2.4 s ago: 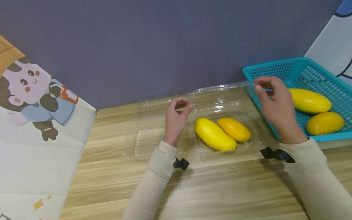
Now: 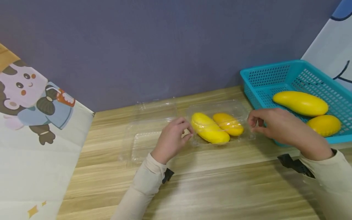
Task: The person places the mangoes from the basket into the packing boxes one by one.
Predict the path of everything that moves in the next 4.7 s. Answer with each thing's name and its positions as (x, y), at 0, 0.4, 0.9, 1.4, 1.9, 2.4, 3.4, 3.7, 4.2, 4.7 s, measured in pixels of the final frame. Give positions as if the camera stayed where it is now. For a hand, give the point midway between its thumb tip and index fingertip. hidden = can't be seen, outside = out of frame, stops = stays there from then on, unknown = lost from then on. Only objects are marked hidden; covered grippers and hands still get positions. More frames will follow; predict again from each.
left hand: (195, 136) (195, 140) (199, 145) (201, 146) (200, 146) (201, 150) stops
right hand: (255, 130) (254, 133) (249, 131) (253, 133) (255, 128) (253, 133) (252, 138) (254, 141) stops

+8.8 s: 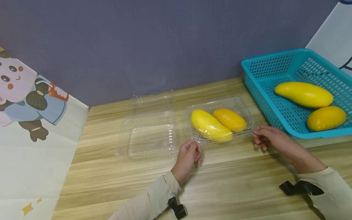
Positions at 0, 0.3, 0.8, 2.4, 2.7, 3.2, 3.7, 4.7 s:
left hand: (201, 149) (201, 149) (201, 149) (201, 149) (200, 150) (213, 159) (214, 145) (213, 138)
right hand: (257, 135) (257, 135) (258, 135) (260, 135) (260, 143) (251, 150) (239, 139) (233, 135)

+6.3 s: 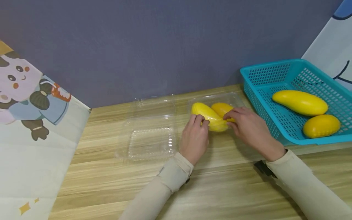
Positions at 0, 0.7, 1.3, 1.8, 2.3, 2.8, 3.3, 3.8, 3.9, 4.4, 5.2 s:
clear plastic clamshell box with two mangoes: (217, 113) (216, 108) (214, 103) (213, 100) (213, 98) stops
left hand: (209, 125) (207, 121) (207, 112) (205, 110) (205, 110) (205, 112) (205, 112) (208, 112) (210, 112) (204, 113) (128, 124)
right hand: (229, 122) (227, 114) (225, 109) (224, 105) (223, 102) (223, 101) (223, 103) (224, 104) (225, 105) (231, 110) (274, 112)

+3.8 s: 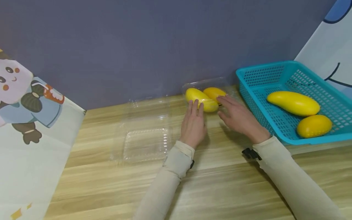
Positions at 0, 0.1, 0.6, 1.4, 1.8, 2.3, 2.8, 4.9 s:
empty clear plastic clamshell box: (146, 128) (146, 128) (146, 128) (146, 128) (146, 129) (149, 129) (158, 130) (169, 130)
left hand: (204, 113) (206, 113) (201, 114) (124, 126) (116, 131) (119, 132) (128, 134) (141, 141)
right hand: (220, 106) (221, 106) (227, 111) (270, 113) (268, 116) (278, 112) (276, 106) unknown

